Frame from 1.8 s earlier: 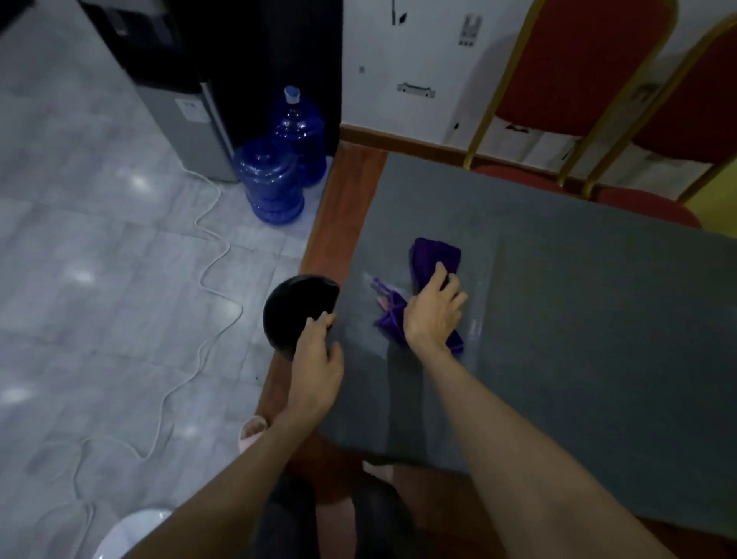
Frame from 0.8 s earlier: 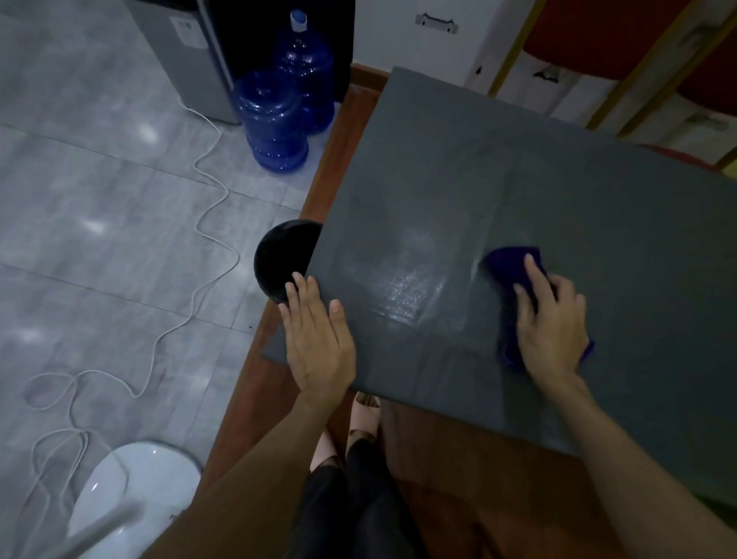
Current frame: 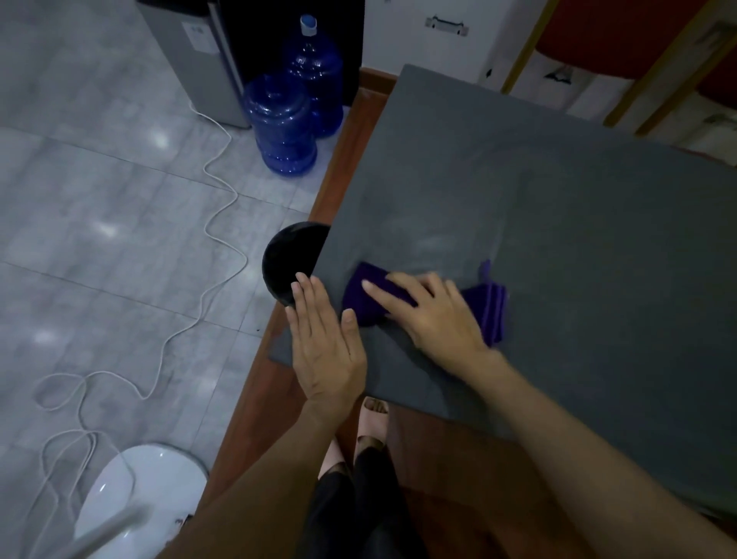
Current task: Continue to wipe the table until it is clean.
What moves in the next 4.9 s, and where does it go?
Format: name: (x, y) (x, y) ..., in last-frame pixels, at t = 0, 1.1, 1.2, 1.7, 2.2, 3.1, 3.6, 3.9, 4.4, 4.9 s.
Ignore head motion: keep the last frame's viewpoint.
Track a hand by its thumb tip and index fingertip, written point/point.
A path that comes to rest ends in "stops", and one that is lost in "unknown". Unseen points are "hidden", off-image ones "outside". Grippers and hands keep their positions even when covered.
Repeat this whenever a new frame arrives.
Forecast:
purple cleaning cloth: (424, 304) (449, 221) (426, 198) (501, 184) (481, 123) (620, 167) (578, 187) (618, 271) (665, 361) (671, 442)
left hand: (342, 308)/(309, 281) (379, 227)/(348, 198) (388, 219)/(356, 189) (399, 204)/(373, 203) (416, 189)/(397, 163) (423, 196)/(409, 169) (420, 200)/(417, 180) (424, 195)/(418, 179) (420, 200)/(420, 186) (437, 281)/(429, 262)
right hand: (393, 309)/(371, 278) (415, 214)/(417, 176) (389, 200)/(377, 166) (469, 179)/(481, 141) (448, 114)/(454, 92) (606, 143)/(636, 133) (555, 172)/(563, 143) (614, 247)/(637, 232) (674, 331)/(704, 315) (649, 428)/(685, 400)

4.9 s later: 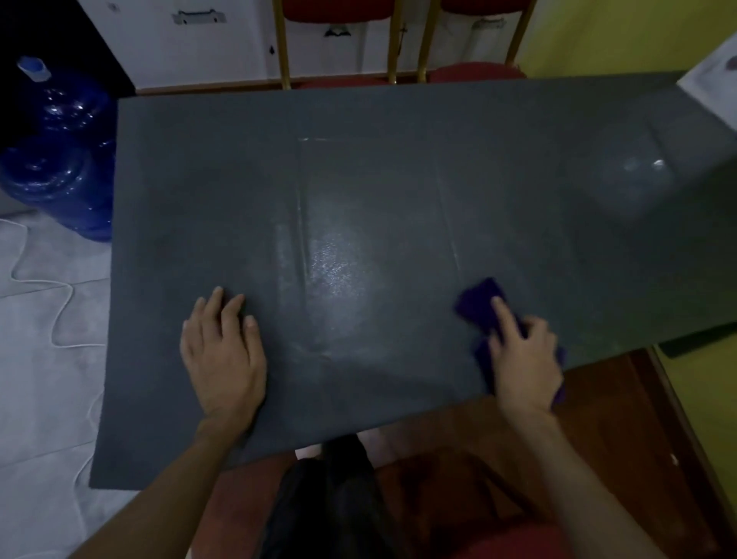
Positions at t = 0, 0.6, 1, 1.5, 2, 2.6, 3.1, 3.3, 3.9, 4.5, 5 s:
purple cleaning cloth: (507, 342) (537, 298) (436, 212) (401, 160) (517, 130) (536, 125) (488, 190) (588, 204) (565, 287) (585, 330) (537, 233)
left hand: (247, 320)/(238, 302) (271, 328)/(267, 304) (329, 232)/(312, 220) (340, 176)/(318, 171) (349, 178)/(328, 167) (352, 177)/(330, 165) (353, 177)/(333, 163) (353, 177)/(332, 166) (431, 263)/(413, 247) (432, 264)/(415, 245) (453, 255)/(432, 247)
right hand: (490, 340)/(502, 304) (515, 284)/(529, 251) (411, 206)/(401, 181) (374, 149)/(373, 118) (518, 102)/(526, 85) (543, 104)/(542, 88) (474, 182)/(464, 162) (585, 187)/(587, 175) (544, 308)/(540, 269) (587, 367)/(575, 333) (512, 249)/(507, 211)

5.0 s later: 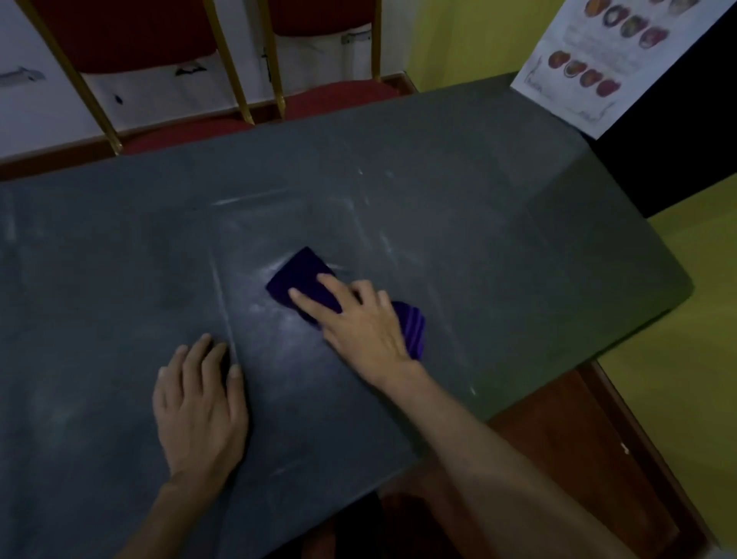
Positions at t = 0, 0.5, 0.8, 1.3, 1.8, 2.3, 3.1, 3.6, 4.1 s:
purple cleaning cloth: (346, 305) (378, 237) (497, 206) (395, 175) (358, 134) (390, 176) (524, 275) (637, 283) (689, 227)
left hand: (225, 365)/(212, 351) (289, 231)/(270, 211) (290, 238)/(273, 219) (269, 165)/(251, 149) (271, 165)/(244, 151) (281, 169)/(246, 151) (412, 245)/(400, 229) (653, 303)/(587, 270) (673, 223)/(649, 222)
right hand: (322, 329)/(297, 290) (366, 247)/(334, 211) (489, 189)/(483, 162) (383, 171)/(360, 145) (355, 134)/(325, 107) (387, 172)/(366, 139) (517, 274)/(508, 239) (646, 272)/(651, 250) (719, 206)/(731, 198)

